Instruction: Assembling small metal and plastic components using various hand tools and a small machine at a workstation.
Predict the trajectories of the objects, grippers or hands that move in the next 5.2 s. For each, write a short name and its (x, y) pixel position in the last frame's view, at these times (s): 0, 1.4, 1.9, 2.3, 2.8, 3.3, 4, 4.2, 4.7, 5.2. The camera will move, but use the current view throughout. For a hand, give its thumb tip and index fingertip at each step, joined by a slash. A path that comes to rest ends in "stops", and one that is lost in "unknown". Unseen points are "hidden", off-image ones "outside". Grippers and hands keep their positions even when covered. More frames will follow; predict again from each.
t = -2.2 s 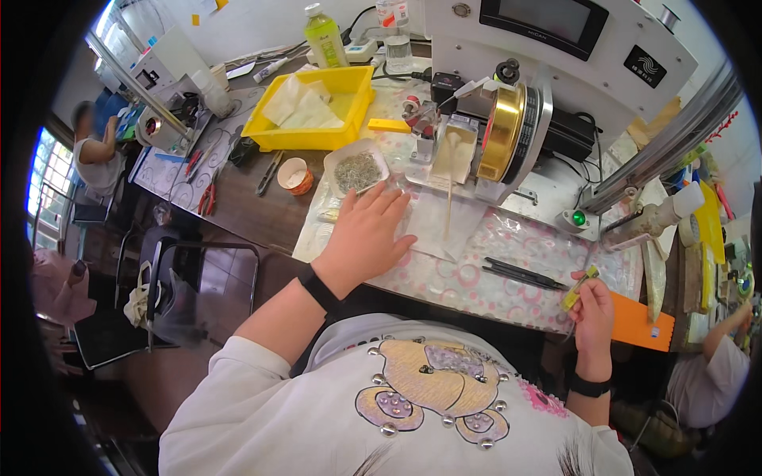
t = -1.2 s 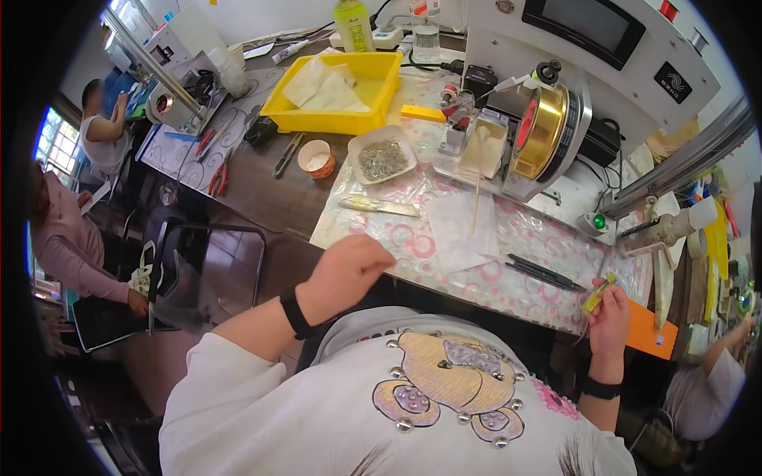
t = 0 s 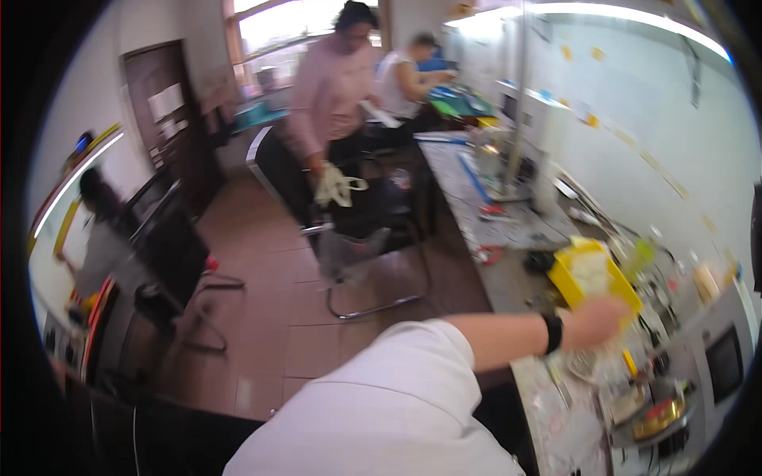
left hand: (613, 330)/(613, 323) (594, 413)/(608, 407) (571, 431)/(580, 421) (564, 454)/(559, 444) (571, 246)/(575, 247) (626, 275)/(630, 270) (566, 267)/(568, 268) (600, 300)/(602, 298) (646, 362)/(648, 358) (651, 360)/(652, 358)
right hand: outside (563, 398)/(569, 384) (559, 409)/(568, 391) (556, 450)/(565, 443) outside outside unknown

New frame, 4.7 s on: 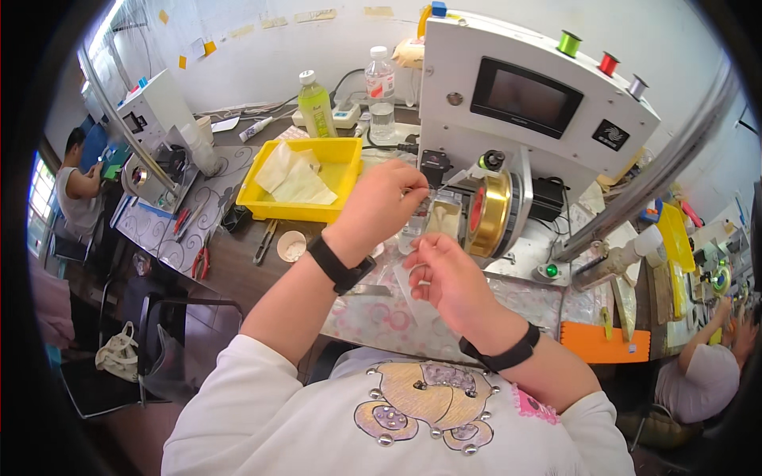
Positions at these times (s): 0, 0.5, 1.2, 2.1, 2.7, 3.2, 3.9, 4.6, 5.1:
thin clear fishing line strand: (423, 217) (433, 198) (434, 217) (436, 199) (436, 199) (432, 202) (439, 207) hidden hidden
left hand: (418, 194)/(416, 188) (421, 188)/(420, 184) (281, 137)/(281, 137) (424, 195)/(425, 190) (419, 199)/(427, 191) (414, 158)/(418, 162) (412, 152)/(445, 190) (402, 162)/(431, 196) (376, 157)/(398, 167)
right hand: (420, 255)/(412, 250) (432, 219)/(441, 206) (437, 222)/(443, 206) (441, 212)/(436, 216) (438, 199)/(437, 208) (436, 202)/(440, 211) (446, 202)/(444, 211) (436, 205)/(433, 212) (635, 224)/(658, 229)

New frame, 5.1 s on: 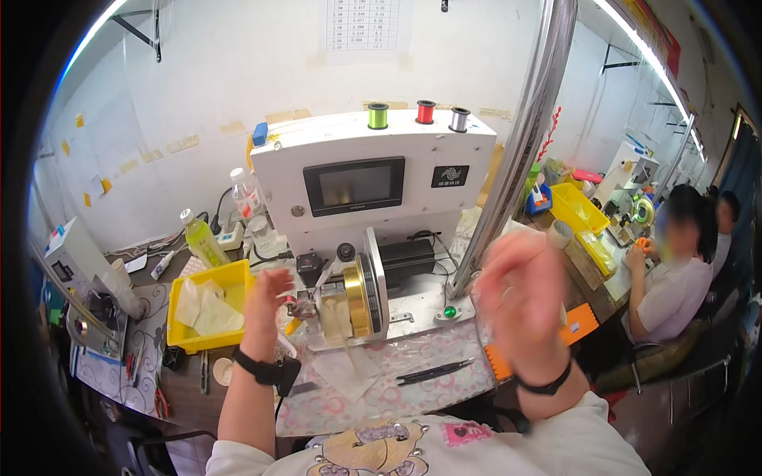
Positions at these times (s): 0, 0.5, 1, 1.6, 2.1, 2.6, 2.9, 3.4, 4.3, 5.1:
left hand: (266, 274)/(288, 275) (277, 210)/(281, 193) (539, 169)/(536, 165) (536, 159)/(530, 166) outside unknown
right hand: (465, 272)/(495, 263) (555, 94)/(566, 107) (591, 100)/(583, 105) (596, 105)/(589, 111) (545, 389)/(539, 339) (500, 400)/(498, 377) (516, 447)/(508, 380) (440, 399)/(436, 397) (385, 288)/(378, 282) (398, 295)/(391, 284)

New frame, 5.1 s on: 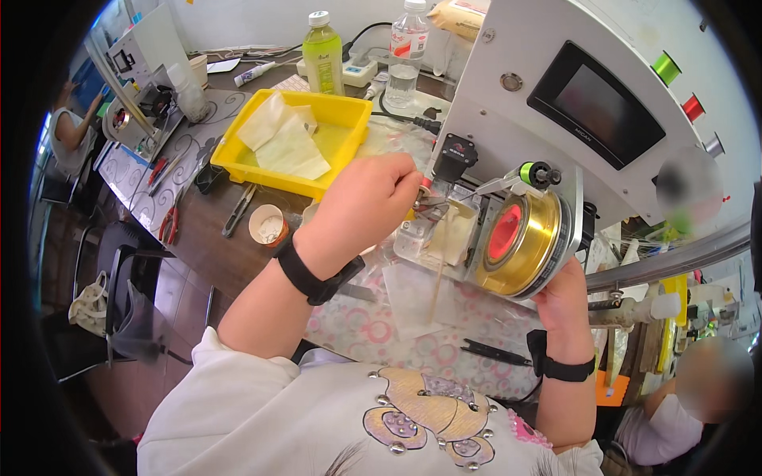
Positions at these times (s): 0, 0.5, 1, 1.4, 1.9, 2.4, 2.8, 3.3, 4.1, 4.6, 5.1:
left hand: (419, 178)/(406, 187) (417, 179)/(412, 197) (381, 163)/(380, 176) (378, 163)/(378, 176) (383, 163)/(383, 179) (397, 170)/(398, 177) (404, 174)/(408, 182) (405, 180)/(398, 194) (462, 193)/(454, 191) (452, 187)/(448, 180) (464, 200)/(463, 202)
right hand: (532, 255)/(530, 236) (531, 252)/(523, 242) (609, 300)/(608, 300) (613, 295)/(614, 297) (603, 292)/(601, 298) (573, 405)/(573, 412) (553, 430)/(553, 433) (568, 438)/(572, 438) (515, 183)/(546, 169) (510, 163)/(530, 166) (519, 164)/(523, 162)

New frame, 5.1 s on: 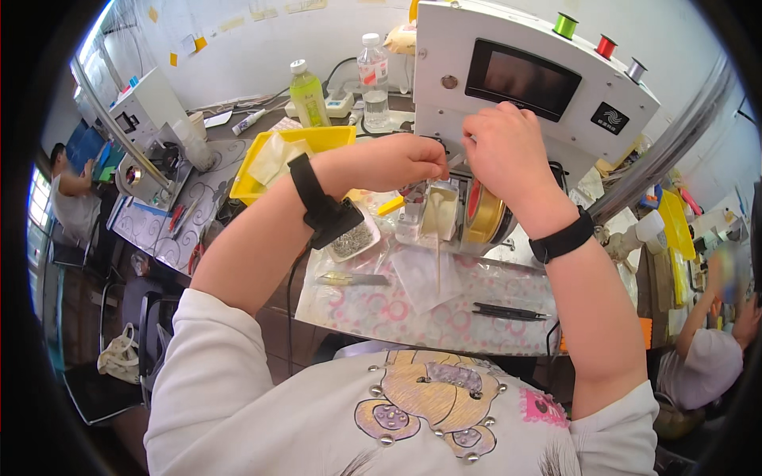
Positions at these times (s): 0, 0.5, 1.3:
thin clear fishing line strand: hidden (430, 253) (429, 187)
left hand: (437, 177)/(438, 180) (391, 281)/(402, 273) (424, 161)/(428, 163)
right hand: (472, 141)/(476, 139) (459, 221)/(450, 217) (430, 210)/(428, 214)

